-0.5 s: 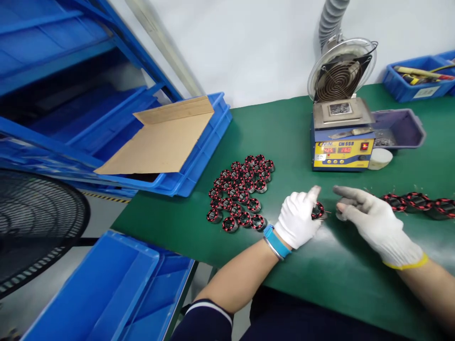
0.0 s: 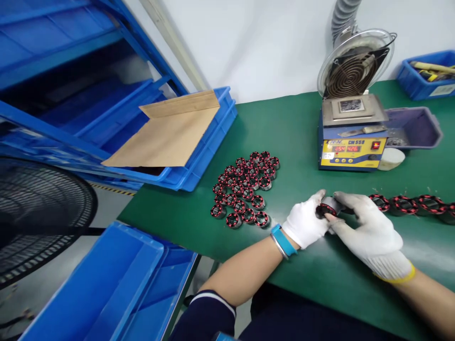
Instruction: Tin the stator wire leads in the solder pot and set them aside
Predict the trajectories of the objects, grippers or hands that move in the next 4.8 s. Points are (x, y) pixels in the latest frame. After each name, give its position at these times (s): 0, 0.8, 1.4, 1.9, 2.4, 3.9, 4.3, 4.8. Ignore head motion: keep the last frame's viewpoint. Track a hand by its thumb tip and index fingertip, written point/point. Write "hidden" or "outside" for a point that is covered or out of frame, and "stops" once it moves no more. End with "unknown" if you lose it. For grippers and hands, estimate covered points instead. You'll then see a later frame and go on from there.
black stator with red windings: (326, 209) (335, 208) (338, 210) (338, 207) (367, 154) (312, 175) (305, 191) (376, 91)
left hand: (332, 217)/(325, 195) (325, 202)/(322, 194) (323, 203)/(319, 207) (333, 217)/(317, 217) (326, 230)/(332, 227) (324, 203)/(299, 176) (313, 198)/(300, 178) (310, 197)/(290, 175)
right hand: (330, 212)/(332, 194) (335, 212)/(339, 196) (336, 213)/(338, 197) (340, 209)/(344, 194) (364, 154)/(376, 134) (308, 170)/(312, 159) (298, 191)/(303, 194) (367, 93)/(380, 91)

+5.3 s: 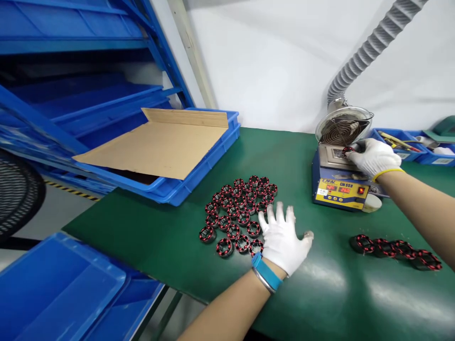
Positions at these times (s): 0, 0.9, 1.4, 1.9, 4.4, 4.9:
black stator with red windings: (350, 150) hidden hidden (440, 264) stops
black stator with red windings: hidden hidden hidden (320, 242) (339, 249) (334, 249)
left hand: (308, 232)/(290, 207) (298, 226)/(280, 202) (310, 239)/(300, 212) (322, 264)/(316, 219) (330, 251)/(322, 258) (333, 255)/(318, 268)

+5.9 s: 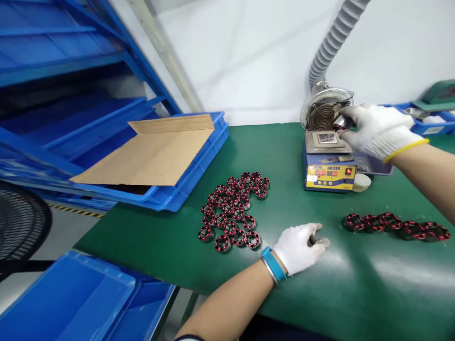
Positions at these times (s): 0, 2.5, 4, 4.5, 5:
black stator with red windings: (343, 121) (327, 130) hidden hidden outside
left hand: (329, 243)/(323, 228) (293, 207)/(272, 190) (319, 232)/(298, 200) (319, 241)/(309, 218) (318, 237)/(311, 211)
right hand: (335, 130)/(355, 121) (323, 134)/(330, 123) unknown

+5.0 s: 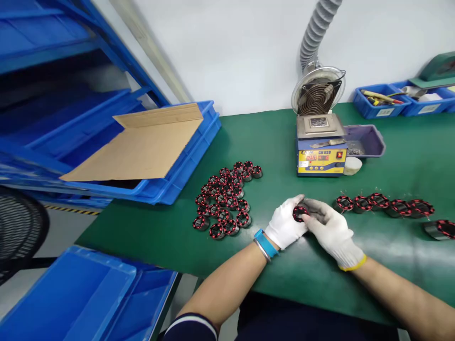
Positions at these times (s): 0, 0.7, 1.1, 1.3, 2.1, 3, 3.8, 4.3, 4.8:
black stator with red windings: (300, 213) (315, 209) (315, 208) (312, 211) (324, 201) (321, 110) (306, 159) (294, 198) (325, 115)
left hand: (309, 220)/(303, 196) (310, 222)/(309, 227) (283, 198)/(290, 209) (298, 211)/(293, 225) (292, 211)/(291, 218) (322, 227)/(315, 225) (319, 218)/(309, 195) (307, 209)/(288, 187) (324, 224)/(301, 191)

